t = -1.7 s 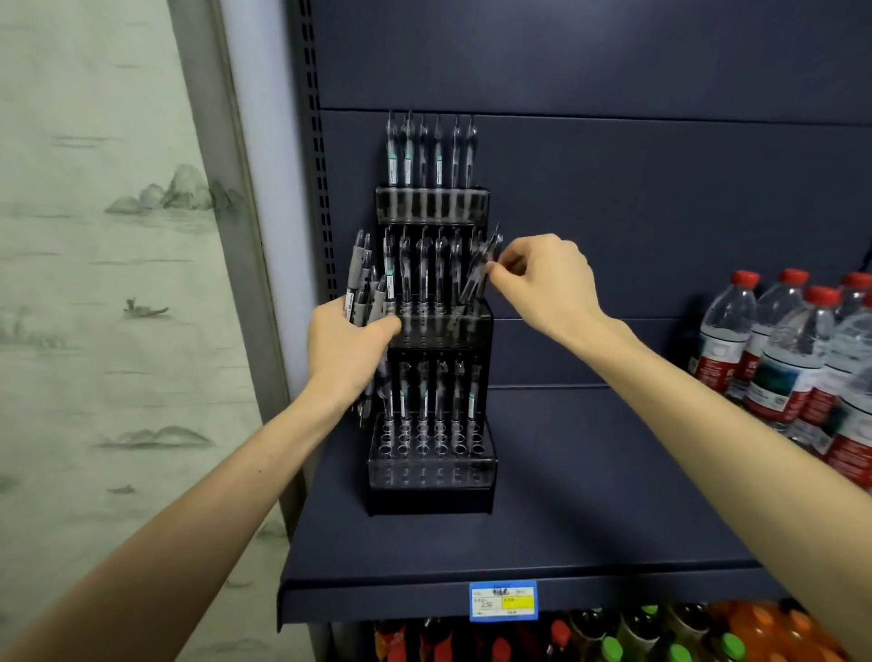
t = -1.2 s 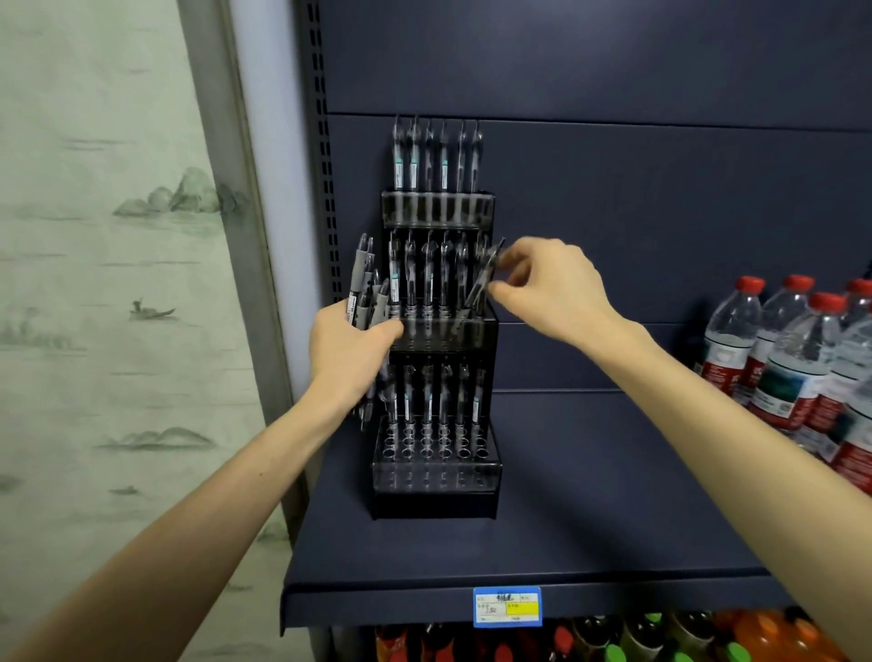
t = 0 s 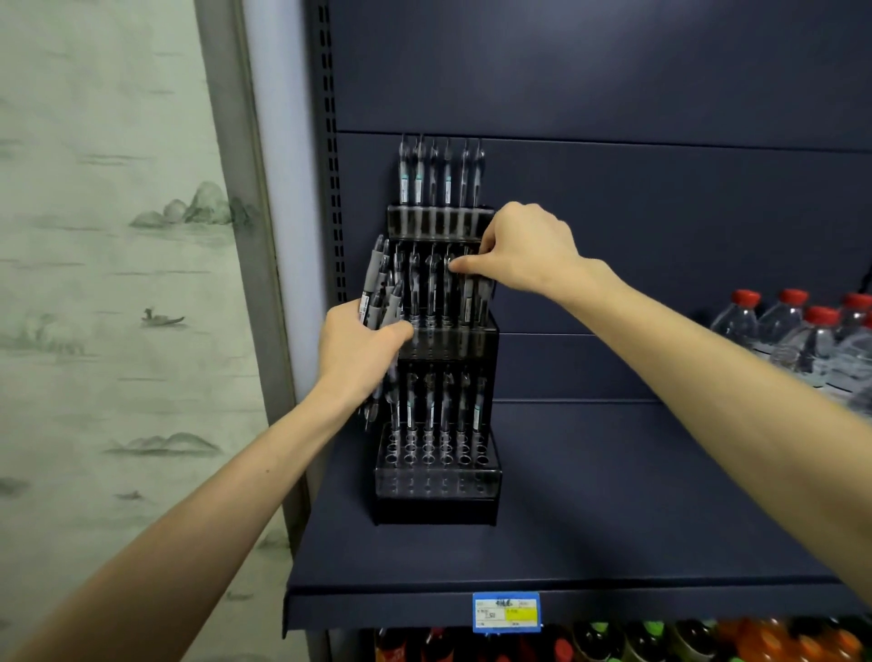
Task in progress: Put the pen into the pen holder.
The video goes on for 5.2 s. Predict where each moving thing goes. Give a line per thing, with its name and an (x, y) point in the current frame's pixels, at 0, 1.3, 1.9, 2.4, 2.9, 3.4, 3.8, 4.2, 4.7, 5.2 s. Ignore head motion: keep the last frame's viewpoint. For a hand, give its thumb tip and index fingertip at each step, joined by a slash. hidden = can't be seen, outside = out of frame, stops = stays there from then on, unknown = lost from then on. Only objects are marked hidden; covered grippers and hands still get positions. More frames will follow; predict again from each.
bunch of gel pens: (380, 300) (370, 334) (378, 308) (377, 267) (376, 272) (375, 279) (371, 284) (371, 290) (372, 294) (383, 305)
gel pen with gray grip: hidden (487, 198) (457, 243) (453, 259) (452, 260) (452, 276) (435, 288) (435, 290) (449, 288) (448, 296)
left hand: (401, 333)/(390, 339) (377, 358)/(372, 358) (394, 334)/(385, 336) (398, 296)/(382, 299) (397, 305)/(383, 307) (395, 312)/(385, 312) (394, 314)/(381, 315) (390, 320)/(379, 321) (392, 325)/(378, 326) (397, 336)/(386, 337)
right hand: (445, 257)/(487, 269) (468, 234)/(479, 206) (447, 239)/(462, 233) (445, 257)/(470, 264) (444, 255)/(475, 256) (441, 277)/(467, 255) (433, 230)/(436, 218) (413, 242)/(421, 249) (457, 239)/(461, 253) (419, 232)/(417, 232)

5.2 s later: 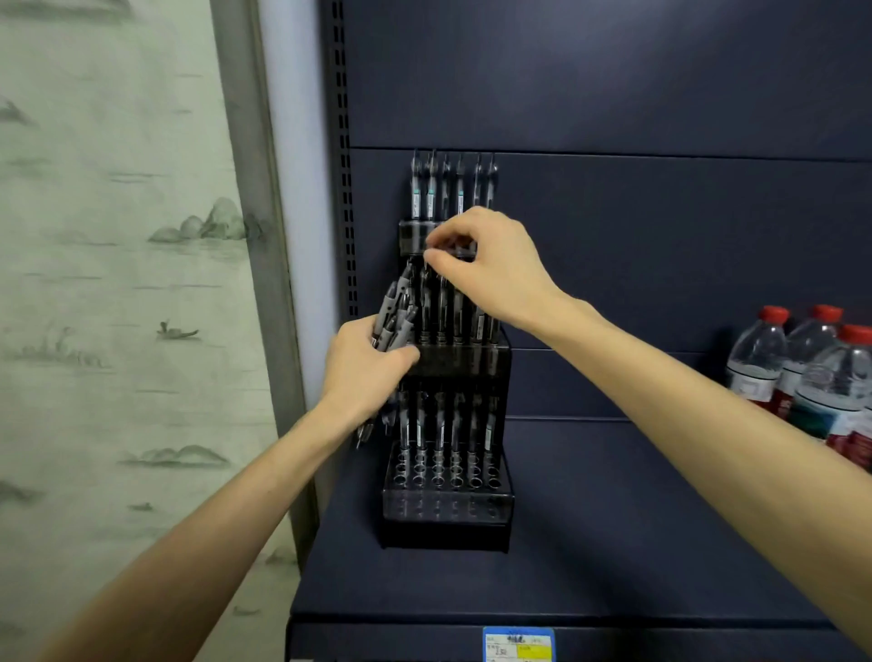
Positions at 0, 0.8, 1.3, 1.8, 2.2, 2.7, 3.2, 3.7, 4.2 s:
bunch of gel pens: (392, 322) (389, 352) (394, 355) (349, 356) (350, 345) (353, 345) (360, 351) (356, 355) (362, 359)
gel pen with gray grip: hidden (424, 312) (428, 323) (484, 242) (466, 233) (465, 260) (458, 272) (453, 296) (452, 322)
left hand: (407, 354)/(395, 355) (394, 372)/(391, 357) (387, 373)/(395, 336) (364, 318)/(358, 320) (374, 298)/(355, 314) (381, 305)/(361, 314) (386, 305)/(366, 314) (378, 316)/(361, 321) (386, 320)/(368, 321)
right hand: (430, 248)/(428, 248) (460, 281)/(457, 281) (455, 314)/(447, 308) (477, 265)/(482, 255) (464, 244)/(467, 256) (458, 272)/(465, 278) (458, 284)/(464, 292) (453, 304)/(475, 294) (422, 274)/(446, 268)

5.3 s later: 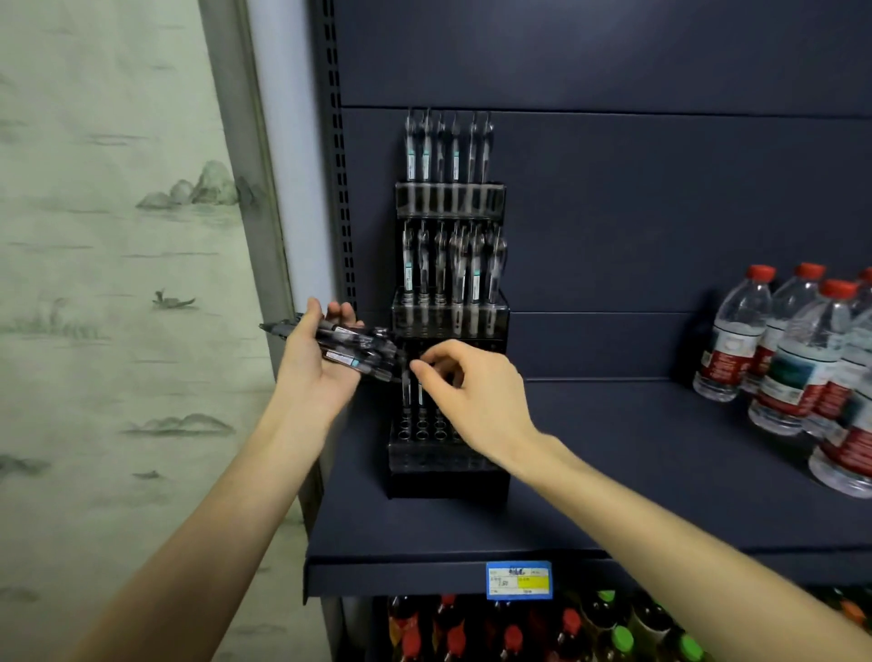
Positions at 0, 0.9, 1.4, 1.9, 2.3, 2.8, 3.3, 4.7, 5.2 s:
bunch of gel pens: (343, 344) (350, 350) (314, 330) (330, 370) (332, 370) (324, 394) (346, 366) (298, 319) (325, 315)
gel pen with gray grip: hidden (377, 355) (456, 365) (497, 359) (487, 386) (485, 393) (494, 380) stops
left hand: (324, 298)/(332, 308) (327, 300)/(330, 319) (354, 310)/(335, 334) (360, 347)/(351, 389) (356, 338)/(359, 381) (317, 336)/(322, 363) (313, 315)/(330, 341) (319, 297)/(316, 327) (350, 292)/(366, 337)
right hand: (414, 363)/(418, 363) (425, 371)/(418, 367) (505, 326)/(497, 327) (522, 299)/(517, 304) (489, 343)/(499, 354) (481, 352)/(493, 367) (407, 408)/(418, 405) (486, 152)/(482, 176) (457, 160)/(458, 188)

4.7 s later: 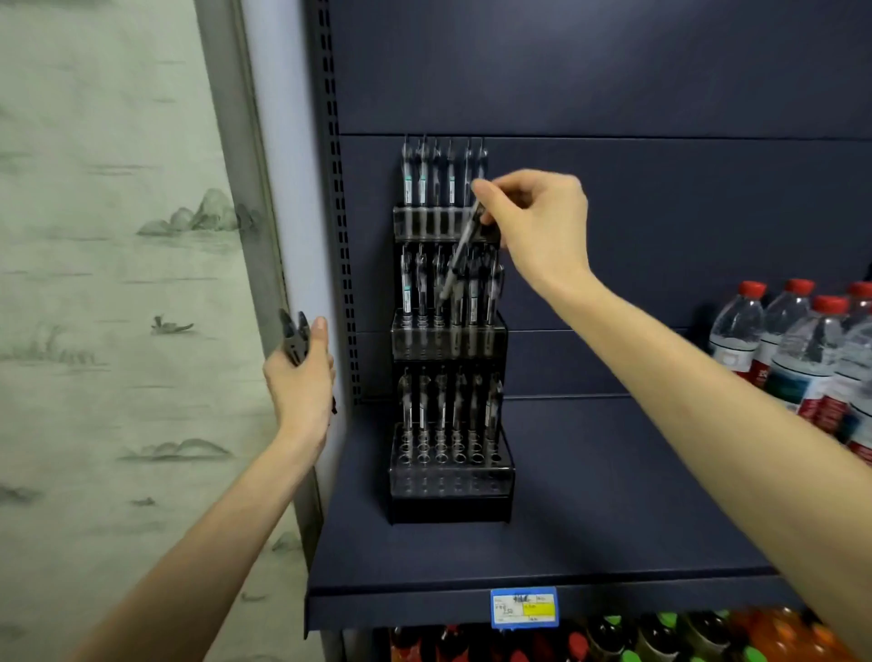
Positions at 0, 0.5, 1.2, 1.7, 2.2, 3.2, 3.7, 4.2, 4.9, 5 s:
bunch of gel pens: (298, 344) (325, 340) (338, 345) (338, 349) (340, 362) (334, 358) (319, 348) stops
gel pen with gray grip: (461, 250) (445, 251) (441, 282) (439, 289) (439, 289) (439, 289) (439, 289) hidden hidden hidden
gel pen with gray grip: hidden hidden hidden hidden hidden (377, 333) (443, 235) (454, 259) (446, 266) (447, 278)
left hand: (319, 322)/(316, 352) (350, 317)/(366, 361) (339, 288)/(374, 320) (334, 293)/(365, 327) (335, 306)/(364, 337) (352, 303)/(346, 355) (344, 311)/(326, 353) (355, 310)/(336, 356) (338, 303)/(327, 340) (334, 302)/(324, 339)
right hand: (482, 181)/(478, 203) (454, 187)/(455, 214) (438, 235)/(453, 250) (429, 248)/(455, 269) (384, 391)/(388, 377) (427, 327)/(418, 327) (474, 173)/(469, 189) (457, 197)/(466, 214) (441, 202)/(455, 219) (438, 212)/(450, 229)

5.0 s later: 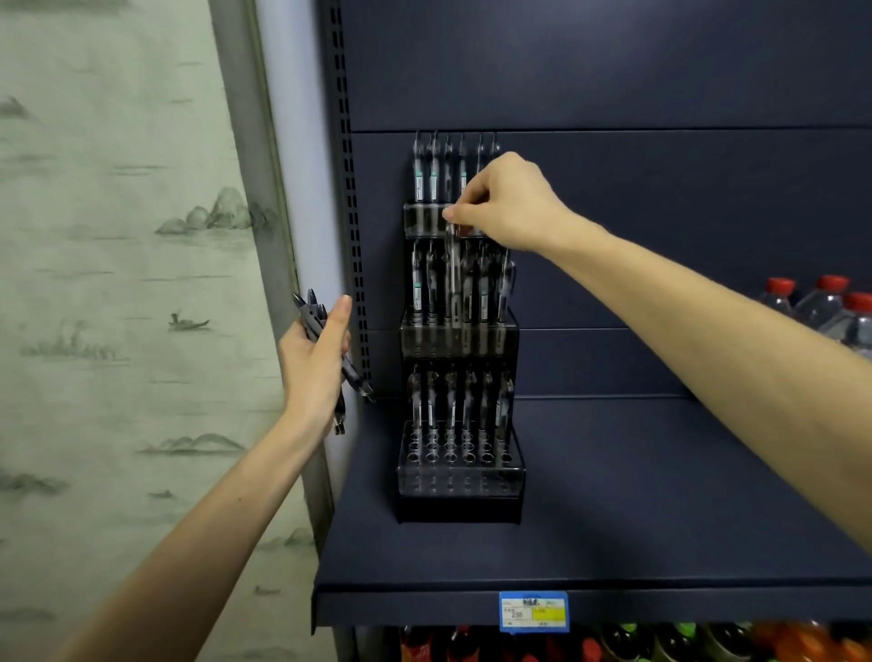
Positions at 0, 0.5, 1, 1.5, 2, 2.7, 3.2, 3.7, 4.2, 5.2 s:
bunch of gel pens: (328, 348) (332, 354) (330, 359) (332, 373) (318, 355) (332, 354) (331, 342) (327, 341) (333, 352) (328, 344)
gel pen with gray grip: (454, 273) (454, 260) (448, 296) stops
gel pen with gray grip: hidden hidden hidden (343, 356) (367, 314) (443, 260) (435, 282) (432, 292) (431, 287) hidden
gel pen with gray grip: hidden hidden hidden hidden hidden hidden hidden hidden (342, 327) (433, 261)
left hand: (343, 298)/(333, 336) (351, 302)/(337, 339) (353, 310)/(339, 344) (319, 296)/(322, 332) (333, 286)/(316, 324) (328, 282)/(337, 316) (319, 272)/(335, 301) (306, 272)/(331, 302) (304, 279)/(336, 295) (323, 279)/(337, 308)
right hand: (448, 208)/(460, 224) (455, 190)/(462, 206) (444, 249)/(454, 256) (375, 383)/(381, 370) (416, 305)/(410, 301) (445, 194)/(455, 220) (429, 232)/(445, 249) (413, 261)/(449, 268) (367, 371)/(373, 360) (433, 203)/(456, 231)

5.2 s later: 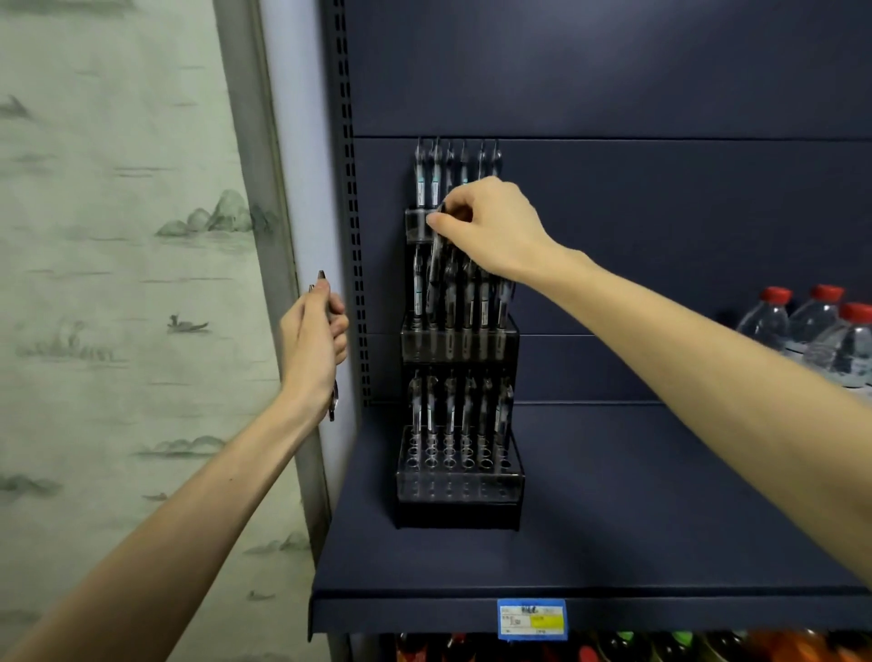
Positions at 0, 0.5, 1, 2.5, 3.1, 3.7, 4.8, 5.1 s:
gel pen with gray grip: (435, 266) (440, 261) (433, 301) stops
gel pen with gray grip: hidden hidden hidden (406, 220) (418, 265) (418, 288) (415, 305) hidden
gel pen with gray grip: hidden hidden hidden (327, 365) (324, 383) (315, 349) (404, 290) (421, 268)
left hand: (325, 283)/(338, 311) (324, 297)/(339, 300) (311, 283)/(325, 299) (315, 295)/(339, 317) (292, 297)/(327, 320) (276, 307)/(295, 321) (320, 326)/(326, 324) (342, 333)/(348, 326)
right hand: (436, 208)/(458, 236) (439, 210)/(463, 233) (421, 269)/(451, 281) (426, 172)/(424, 185) (419, 216)/(420, 224) (429, 244)/(437, 248) (443, 232)/(438, 260) (417, 205)/(449, 235)

